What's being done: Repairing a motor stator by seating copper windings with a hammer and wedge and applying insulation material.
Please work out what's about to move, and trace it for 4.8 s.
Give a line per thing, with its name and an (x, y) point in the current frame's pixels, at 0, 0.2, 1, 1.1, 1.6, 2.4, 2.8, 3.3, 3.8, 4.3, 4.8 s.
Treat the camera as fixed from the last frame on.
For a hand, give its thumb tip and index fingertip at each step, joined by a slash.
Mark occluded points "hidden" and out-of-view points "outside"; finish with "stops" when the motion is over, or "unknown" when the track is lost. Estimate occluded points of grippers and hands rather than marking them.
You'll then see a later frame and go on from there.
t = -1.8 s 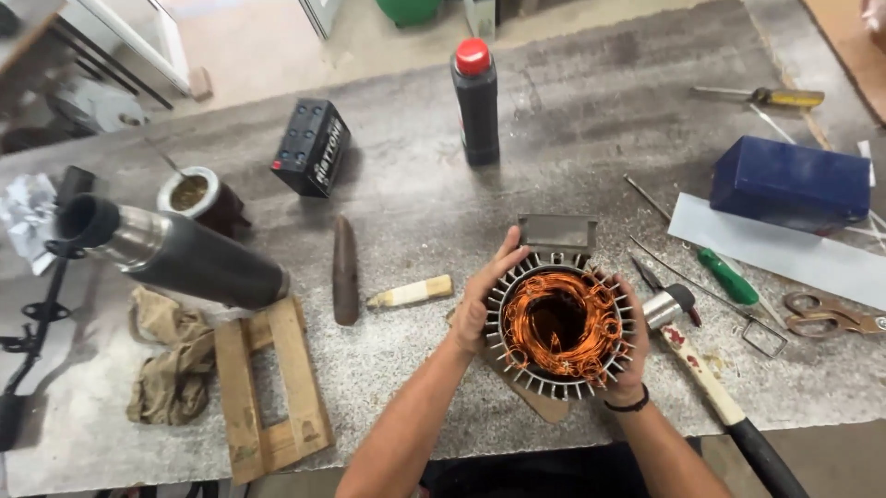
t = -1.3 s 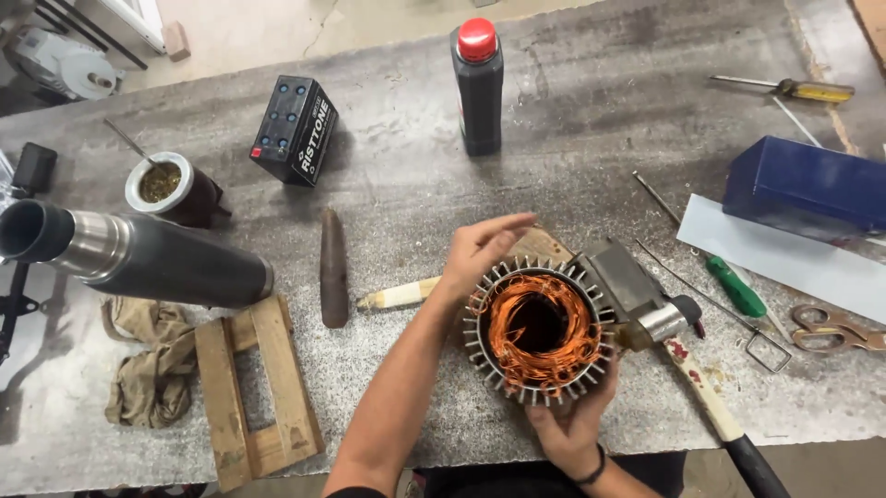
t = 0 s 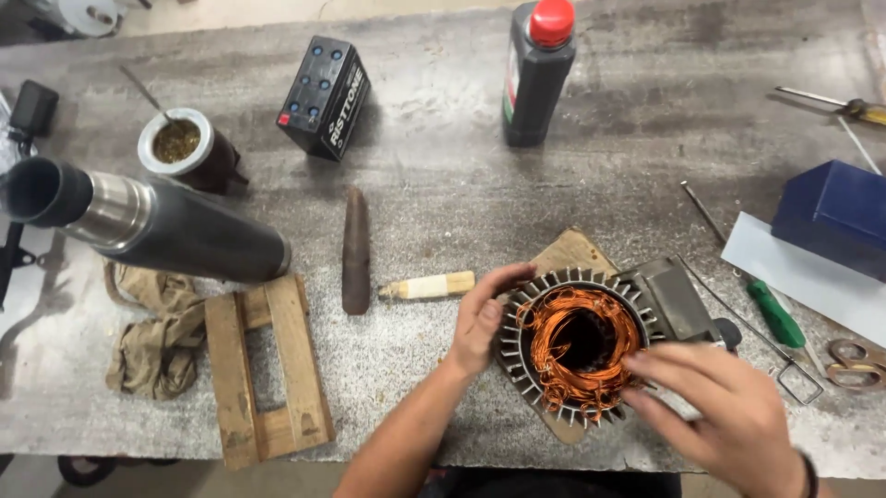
finned motor stator with copper windings: (579, 342) (582, 348) (593, 364) (595, 363) (597, 353) (595, 345) (600, 345) (597, 342) (599, 348) stops
left hand: (499, 307)/(529, 270) (521, 355)/(528, 321) (580, 414)/(564, 404) (588, 430)/(566, 410) (542, 370)/(542, 359) (544, 372)/(537, 355) (552, 381)/(543, 355) (550, 372)/(549, 329) (571, 415)/(595, 341) (564, 394)/(568, 355) (577, 375)/(566, 308)
right hand: (625, 403)/(629, 368) (581, 364)/(564, 332) (555, 344)/(548, 335) (571, 330)/(561, 321) (562, 338)/(558, 323) (553, 330)/(537, 299) (558, 326)/(517, 265) (548, 311)/(531, 271) (585, 317)/(569, 247) (585, 308)/(564, 255) (635, 326)/(623, 283)

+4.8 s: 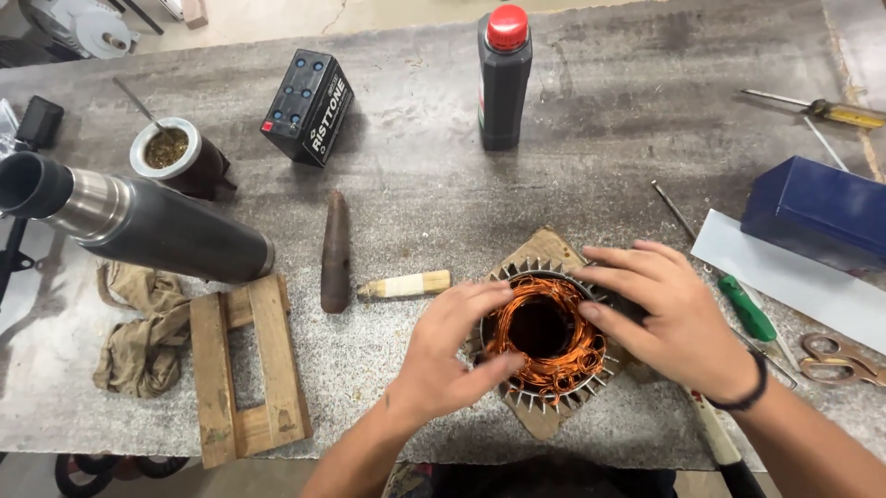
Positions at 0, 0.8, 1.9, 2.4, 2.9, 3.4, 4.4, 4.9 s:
finned motor stator with copper windings: (547, 332) (540, 331) (542, 342) (545, 346) (535, 339) stops
left hand: (522, 357)/(514, 295) (500, 322)/(501, 286) (511, 295)/(513, 269) (543, 274)/(549, 259) (554, 291)/(561, 266) (551, 275)/(553, 264) (548, 264)/(551, 257) (542, 269)/(557, 257)
right hand: (583, 313)/(572, 273) (537, 307)/(531, 272) (535, 284)/(526, 266) (563, 273)/(548, 252) (590, 253)/(582, 241) (577, 264)/(565, 244) (572, 273)/(569, 264) (581, 269)/(578, 251)

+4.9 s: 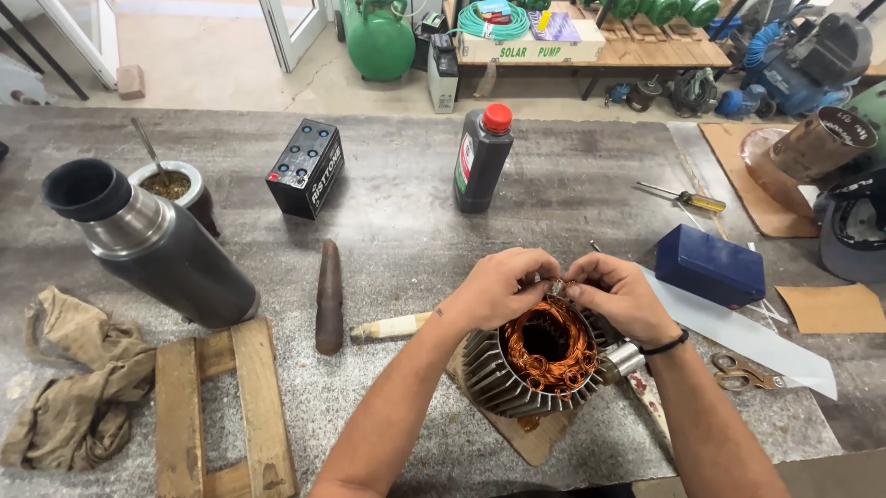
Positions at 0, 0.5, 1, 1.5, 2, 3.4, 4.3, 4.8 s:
left hand: (546, 284)/(557, 273) (547, 283)/(554, 272) (560, 295)/(566, 270) (559, 298)/(566, 268) (555, 287)/(563, 274) (550, 293)/(550, 279) (555, 291)/(553, 284) (539, 302)/(543, 299)
right hand: (568, 291)/(564, 277) (566, 288)/(564, 269) (566, 285)/(561, 269) (572, 278)/(563, 275) (555, 278)/(550, 264) (564, 275)/(566, 275) (558, 295)/(557, 289) (555, 295)/(553, 289)

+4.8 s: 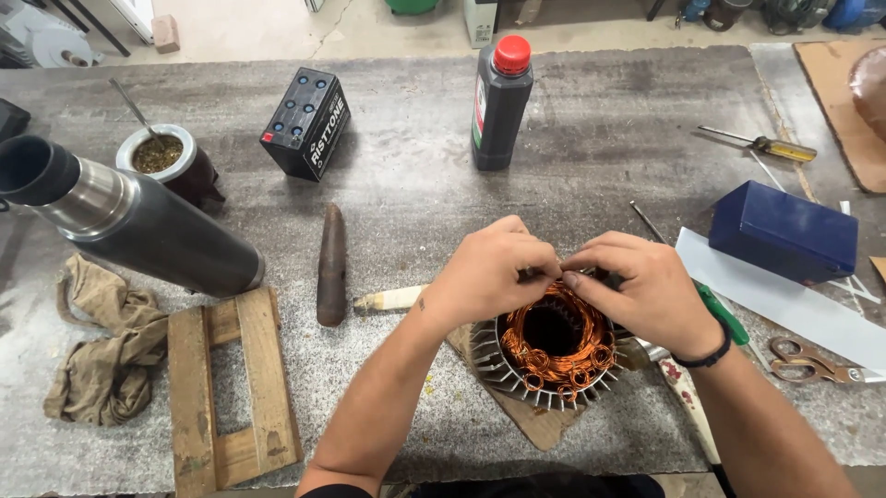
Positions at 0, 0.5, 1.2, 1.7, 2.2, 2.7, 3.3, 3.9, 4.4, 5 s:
finned motor stator with copper windings: (552, 339) (554, 337) (537, 304) (541, 307) (548, 333) (556, 335) (561, 336) (566, 329) stops
hammer with white and black handle: (698, 422) (698, 422) (698, 422) (698, 422) (698, 422) (698, 422) (698, 422) (698, 422) (698, 392) (737, 393)
left hand: (547, 284)/(552, 280) (538, 279)/(553, 278) (499, 311)/(502, 310) (504, 346)/(503, 328) (513, 346)/(508, 332) (522, 350)/(520, 337) (519, 341)/(510, 333) (526, 345)/(519, 326) (535, 324)/(539, 293) (533, 362)/(553, 362)
right hand: (567, 276)/(566, 269) (572, 272)/(567, 265) (563, 278)/(566, 261) (524, 341)/(516, 318) (530, 334)/(526, 321) (526, 334)/(526, 325) (534, 328)/(516, 319) (596, 345)/(586, 330) (657, 383)/(681, 337) (686, 362)/(683, 307)

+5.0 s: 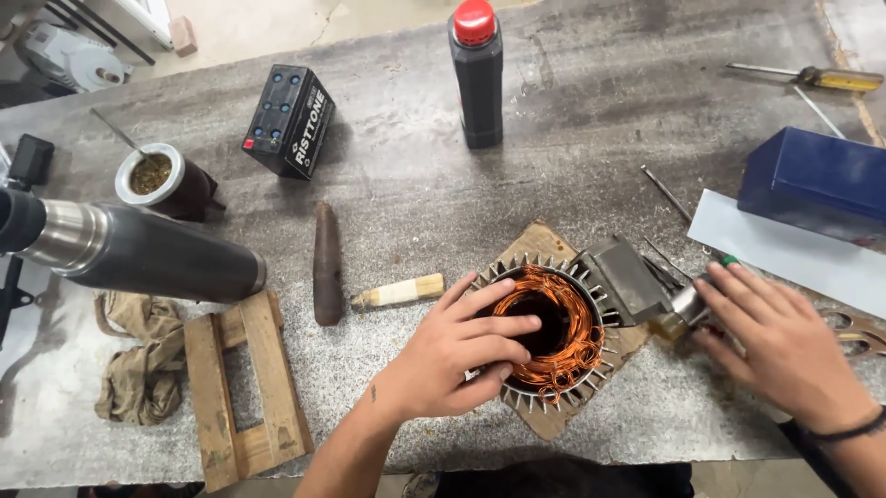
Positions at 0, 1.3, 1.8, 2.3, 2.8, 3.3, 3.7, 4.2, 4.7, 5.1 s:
finned motor stator with copper windings: (548, 328) (557, 350) (541, 343) (540, 349) (544, 351) (545, 354) (547, 352) (545, 351) (546, 355) (558, 381)
left hand: (508, 365)/(528, 365) (534, 327)/(550, 295) (515, 319)/(537, 305) (509, 327)/(519, 283) (534, 321)/(540, 302) (521, 372)/(527, 293) (540, 391)/(531, 306) (545, 404)/(537, 315) (468, 394)/(471, 284) (449, 364)/(497, 305)
right hand: (699, 345)/(695, 285) (579, 333)/(569, 295) (558, 327)/(557, 319) (578, 343)/(581, 290) (566, 331)/(561, 308) (613, 361)/(614, 302) (580, 387)/(571, 324) (551, 403)/(556, 310) (645, 416)/(635, 297) (669, 373)/(606, 310)

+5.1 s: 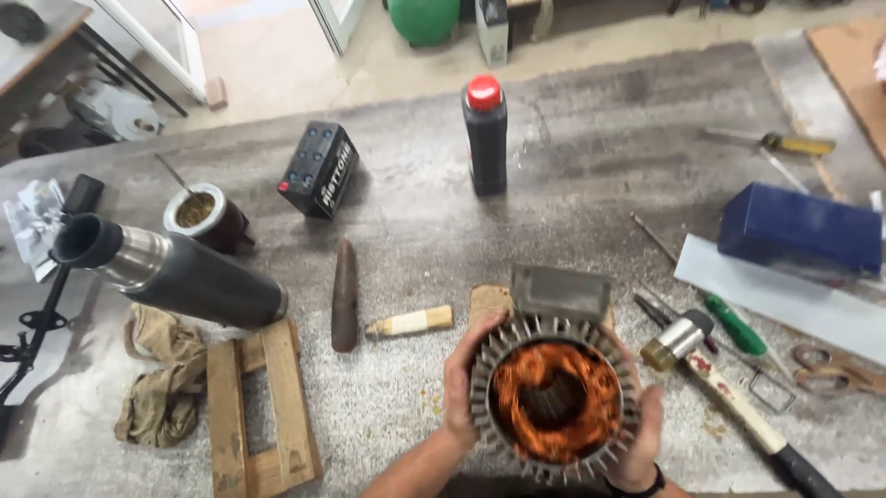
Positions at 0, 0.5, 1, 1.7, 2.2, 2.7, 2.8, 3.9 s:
finned motor stator with copper windings: (555, 390) (571, 329) (554, 334) (550, 325) (549, 320) (545, 332) stops
left hand: (460, 372)/(501, 324) (480, 285)/(509, 233) (469, 332)/(509, 278) (470, 333)/(509, 281) (532, 311)/(530, 256) (525, 305)/(547, 243) (525, 307)/(547, 244) (525, 308)/(538, 257)
right hand: (654, 386)/(598, 333) (659, 362)/(652, 267) (598, 349)/(632, 294) (613, 390)/(625, 300) (577, 328)/(578, 262) (564, 311)/(558, 268) (565, 311)/(559, 267) (553, 308)/(547, 255)

